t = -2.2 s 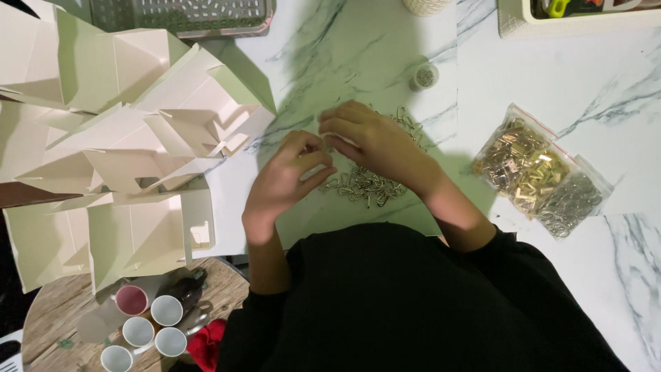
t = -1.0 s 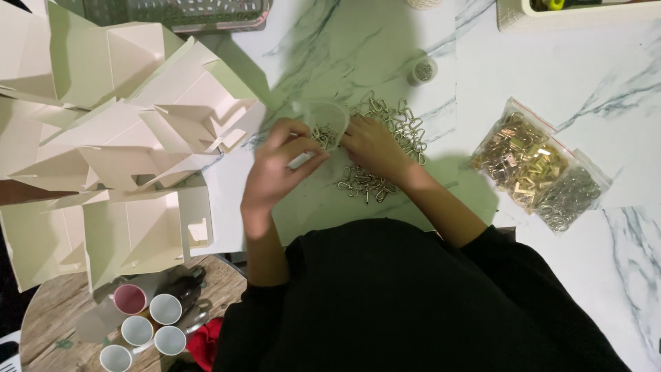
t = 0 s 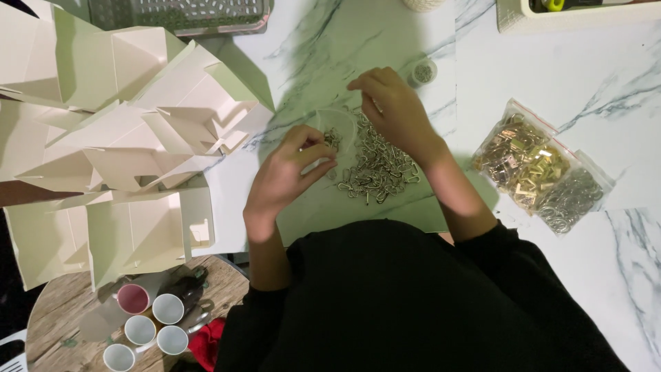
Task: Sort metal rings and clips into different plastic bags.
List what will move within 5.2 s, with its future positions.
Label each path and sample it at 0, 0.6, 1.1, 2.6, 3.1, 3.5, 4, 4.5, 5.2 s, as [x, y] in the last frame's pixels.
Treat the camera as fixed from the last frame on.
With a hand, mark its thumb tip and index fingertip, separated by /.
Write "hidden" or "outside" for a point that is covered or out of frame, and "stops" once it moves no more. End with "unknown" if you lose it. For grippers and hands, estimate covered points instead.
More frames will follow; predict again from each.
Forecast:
clear plastic zip bag with silver clips: [333, 135] [334, 133] [339, 133] [357, 142] [350, 141] [347, 141] stops
small bunch of silver metal clips: hidden hidden hidden hidden [402, 148] [371, 134] hidden hidden hidden
small bunch of silver metal clips: hidden hidden hidden hidden hidden hidden hidden [369, 163] [354, 148]
left hand: [334, 166]/[330, 154] [336, 166]/[332, 153] [342, 165]/[339, 153] [352, 179]/[349, 167] [347, 175]/[345, 164] [345, 176]/[344, 166] stops
right hand: [363, 97]/[352, 87] [360, 149]/[353, 127] [366, 136]/[364, 125] [372, 157]/[368, 141] [388, 153]/[390, 146] [366, 140]/[361, 129] [361, 180]/[351, 150] [371, 166]/[361, 157] [360, 143]/[364, 137]

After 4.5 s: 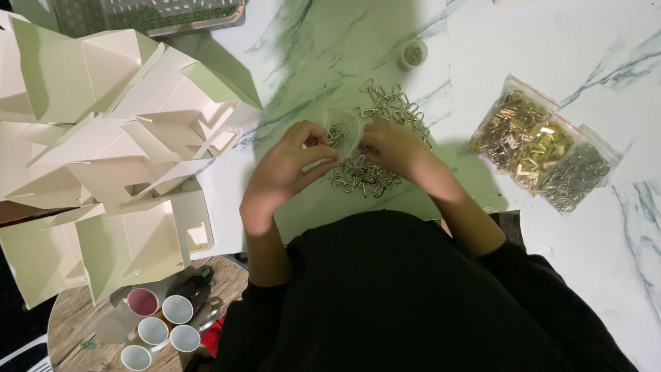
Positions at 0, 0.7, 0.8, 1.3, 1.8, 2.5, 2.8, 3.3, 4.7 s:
clear plastic zip bag with silver clips: [339, 132] [335, 133] [335, 133] [336, 131] [339, 133] [333, 135] [328, 135] [318, 123] [332, 119]
small bunch of silver metal clips: [365, 151] [345, 138] [344, 141] hidden hidden hidden hidden hidden hidden
small bunch of silver metal clips: hidden hidden hidden hidden [354, 166] [335, 134] [330, 136] hidden hidden
left hand: [335, 169]/[333, 157] [333, 170]/[332, 158] [334, 170]/[331, 158] [334, 168]/[331, 156] [335, 168]/[332, 156] [334, 169]/[333, 157] [327, 168]/[326, 156] [313, 149]/[308, 138] [344, 151]/[306, 88]
right hand: [367, 154]/[357, 145] [352, 132]/[355, 127] [353, 137]/[357, 132] [384, 162]/[367, 139] [367, 167]/[350, 155] [346, 144]/[339, 127] [336, 147]/[330, 125] [346, 120]/[338, 121] [343, 139]/[352, 121]

